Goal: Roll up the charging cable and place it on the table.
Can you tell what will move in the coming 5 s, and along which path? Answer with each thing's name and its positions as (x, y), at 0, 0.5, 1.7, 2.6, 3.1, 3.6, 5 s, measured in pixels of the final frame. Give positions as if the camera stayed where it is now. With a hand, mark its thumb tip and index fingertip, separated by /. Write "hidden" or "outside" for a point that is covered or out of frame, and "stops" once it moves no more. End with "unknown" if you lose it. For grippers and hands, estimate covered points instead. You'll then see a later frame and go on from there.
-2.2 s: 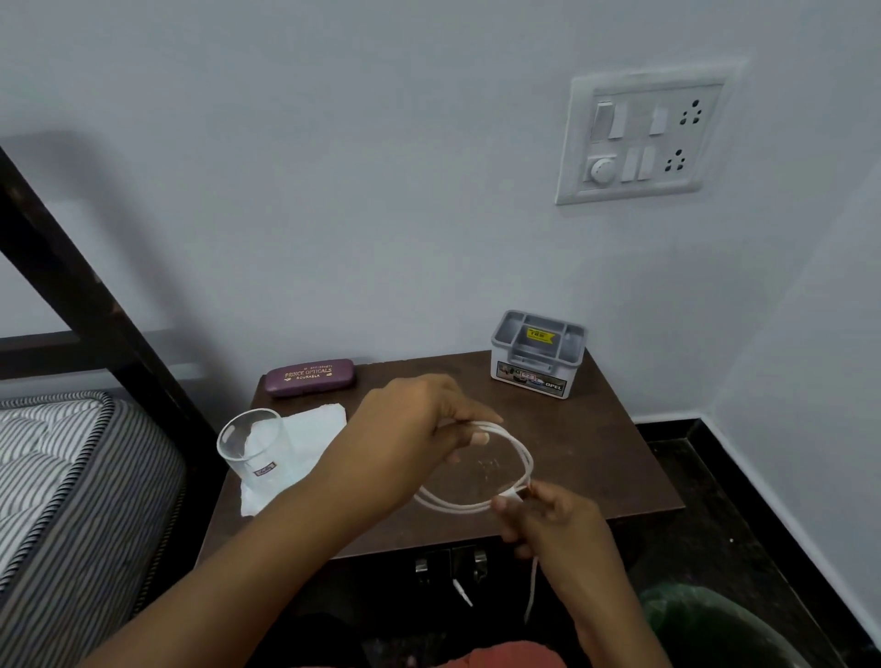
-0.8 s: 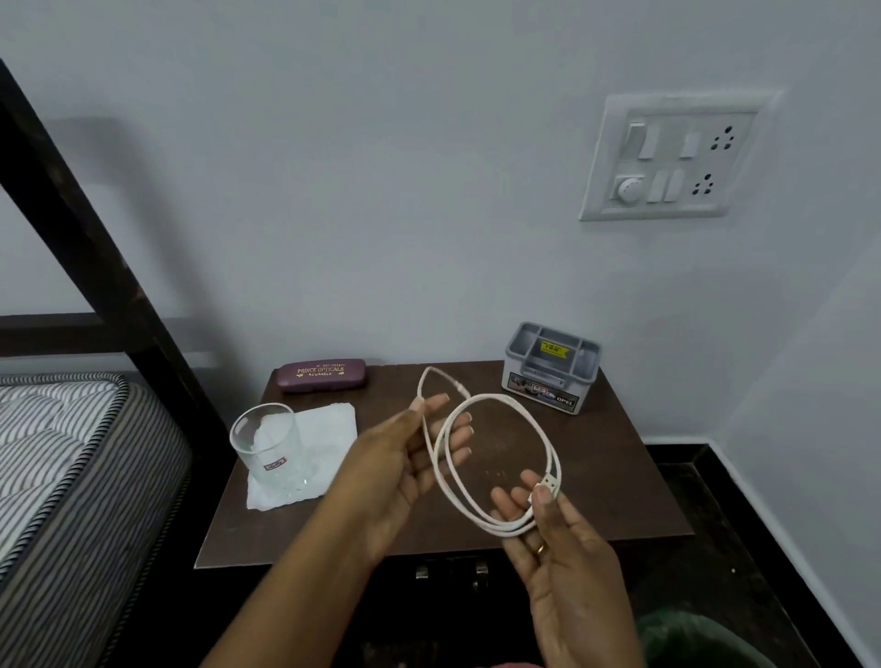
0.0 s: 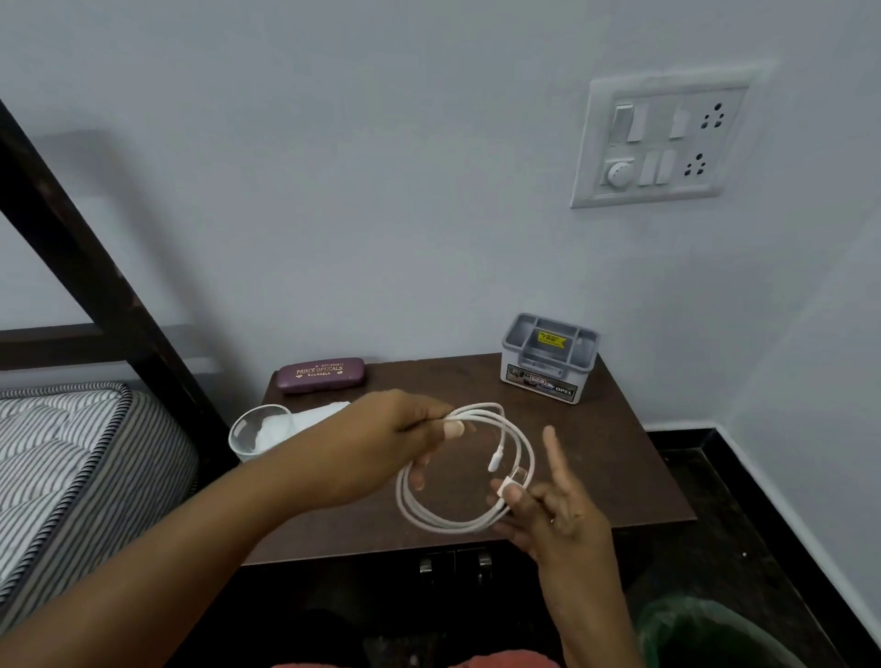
white charging cable: (464, 470) (444, 470) (440, 485) (434, 511) (428, 533) (419, 549) (427, 582)
left hand: (470, 423)/(432, 456) (462, 411)/(476, 438) (489, 530)/(488, 483) (392, 489)/(414, 534) (389, 491)/(435, 547) (376, 485)/(400, 524) (386, 500)/(403, 530)
right hand: (498, 482)/(541, 420) (471, 503)/(466, 481) (464, 487)/(458, 476) (449, 505)/(453, 501) (444, 496)/(417, 495) (451, 492)/(444, 480) (436, 535)/(445, 528)

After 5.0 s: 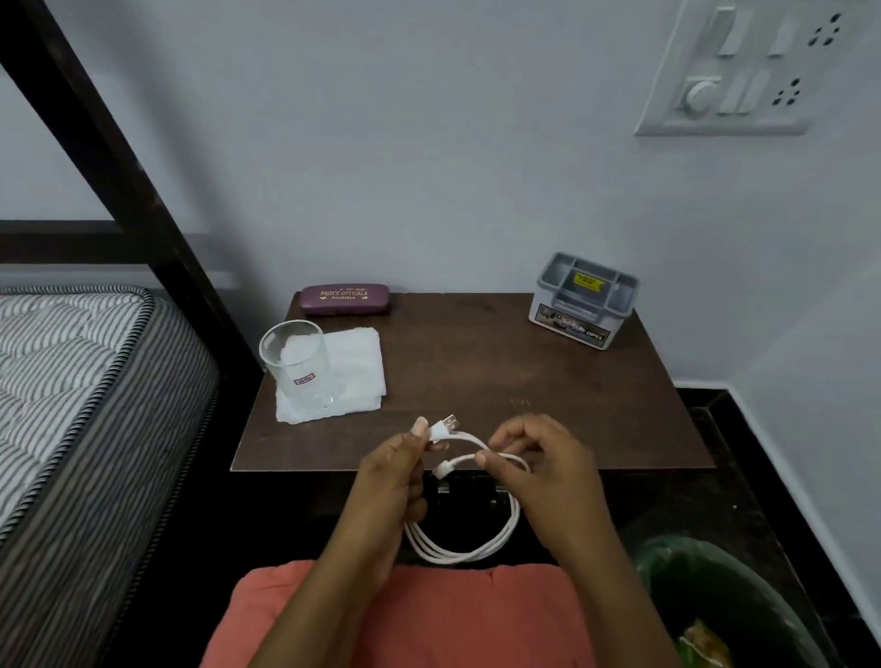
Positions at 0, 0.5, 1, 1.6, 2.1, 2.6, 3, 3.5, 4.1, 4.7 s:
white charging cable: (464, 499) (466, 501) (465, 495) (466, 500) (453, 492) (470, 496) (462, 503) (465, 491) (452, 490) (481, 467)
left hand: (425, 420)/(441, 449) (442, 423)/(440, 464) (450, 431)/(451, 445) (457, 438)/(454, 438) (356, 404)/(373, 409) (447, 444)/(455, 439) (429, 438)/(445, 421) (443, 449)/(451, 451) (439, 447)/(428, 417) (456, 432)/(445, 405)
right hand: (475, 457)/(486, 451) (471, 441)/(456, 427) (473, 441)/(466, 417) (468, 436)/(469, 434) (479, 436)/(466, 438) (483, 425)/(475, 429) (468, 431)/(458, 436) (482, 429)/(473, 431) (474, 435)/(456, 427) (510, 420)/(493, 417)

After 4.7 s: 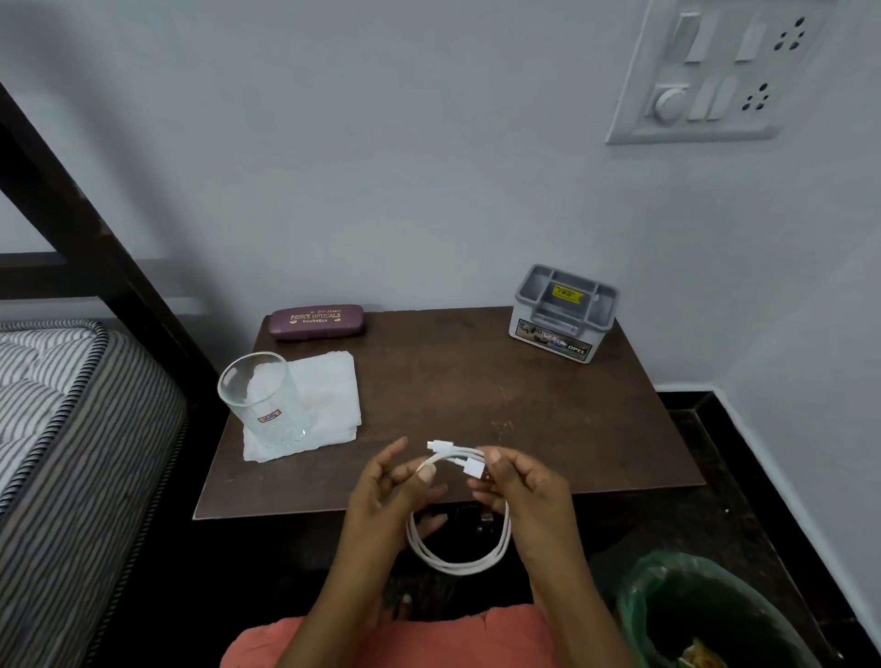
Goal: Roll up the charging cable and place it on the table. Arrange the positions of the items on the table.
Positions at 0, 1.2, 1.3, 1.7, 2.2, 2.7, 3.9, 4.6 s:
white charging cable: (458, 508) (497, 434) (497, 434) (497, 434) (497, 434) (497, 434) (546, 408) (543, 336)
grey plastic storage box: (563, 313) (563, 313) (563, 313) (562, 309) (533, 310) (449, 327) stops
left hand: (431, 470)/(419, 440) (487, 440)/(456, 375) (502, 482)/(462, 374) (514, 495)/(471, 384) (512, 485)/(475, 376) (515, 482)/(480, 379) (546, 439)/(520, 367) (527, 364)/(512, 327)
right hand: (488, 453)/(471, 450) (518, 401)/(520, 380) (542, 396)/(552, 371) (559, 347)/(583, 297) (550, 338)/(549, 322) (473, 354)/(463, 333) (560, 435)/(569, 394) (565, 358)/(566, 325)

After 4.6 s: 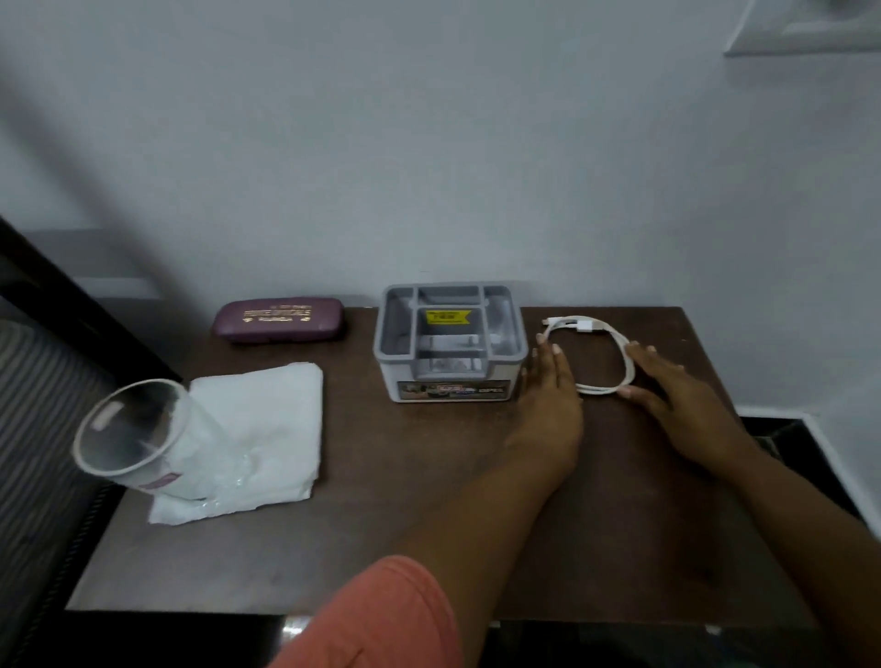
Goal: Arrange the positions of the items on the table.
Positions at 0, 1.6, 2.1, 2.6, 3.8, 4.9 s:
purple glasses case: (278, 320) (236, 248) (550, 379) (641, 472) (645, 464) (645, 464)
right hand: (618, 390)/(622, 341) (281, 256)/(301, 244) (649, 378)/(661, 340) (711, 496)/(726, 465) (527, 367)/(541, 344) (243, 595)/(280, 468)

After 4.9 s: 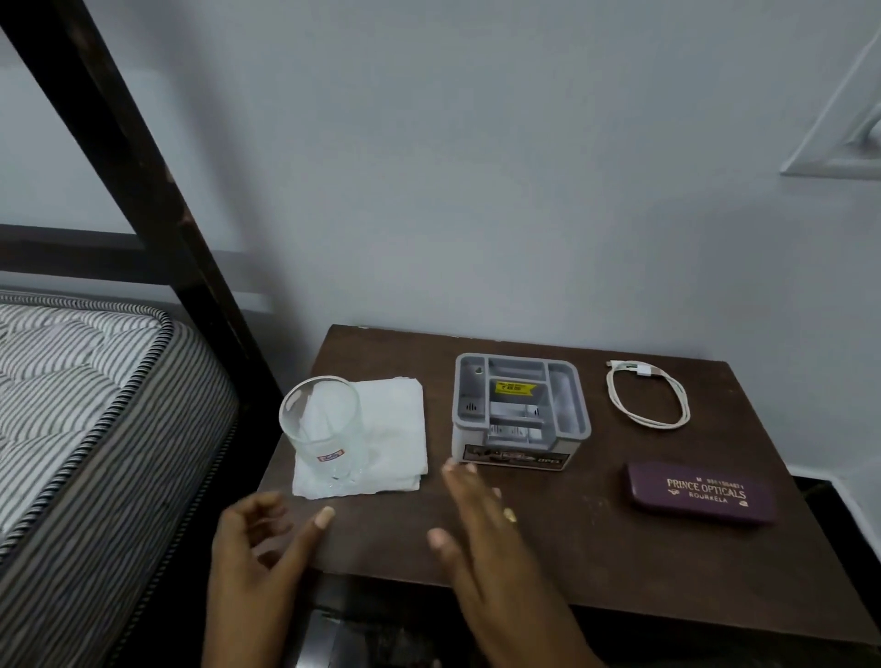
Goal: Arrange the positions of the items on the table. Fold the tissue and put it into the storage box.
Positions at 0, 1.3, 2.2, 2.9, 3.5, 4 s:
clear drinking glass: (326, 432) (363, 348) stops
stack of white tissues: (363, 437) (387, 482) (370, 497) stops
single white tissue: hidden hidden hidden hidden (395, 482) (374, 490)
left hand: (343, 523)/(299, 498) (396, 365)/(357, 322) (349, 435)/(345, 436) (350, 431)/(344, 429) (379, 468)/(373, 447) (357, 485)/(367, 461)
right hand: (440, 535)/(440, 453) (393, 571)/(400, 543) (389, 578)/(386, 522) (390, 580)/(392, 525) (392, 575)/(388, 510) (407, 482)/(394, 475)

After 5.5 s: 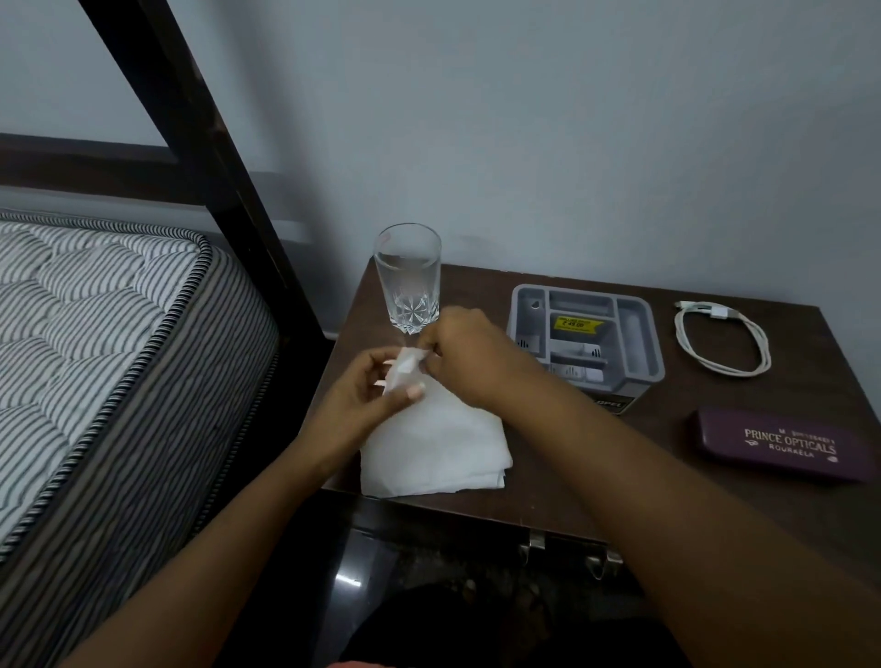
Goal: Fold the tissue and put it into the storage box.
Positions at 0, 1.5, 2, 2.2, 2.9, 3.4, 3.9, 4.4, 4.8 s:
single white tissue: (431, 424) hidden hidden hidden (704, 342) (591, 247) (596, 262) (593, 280) (602, 283)

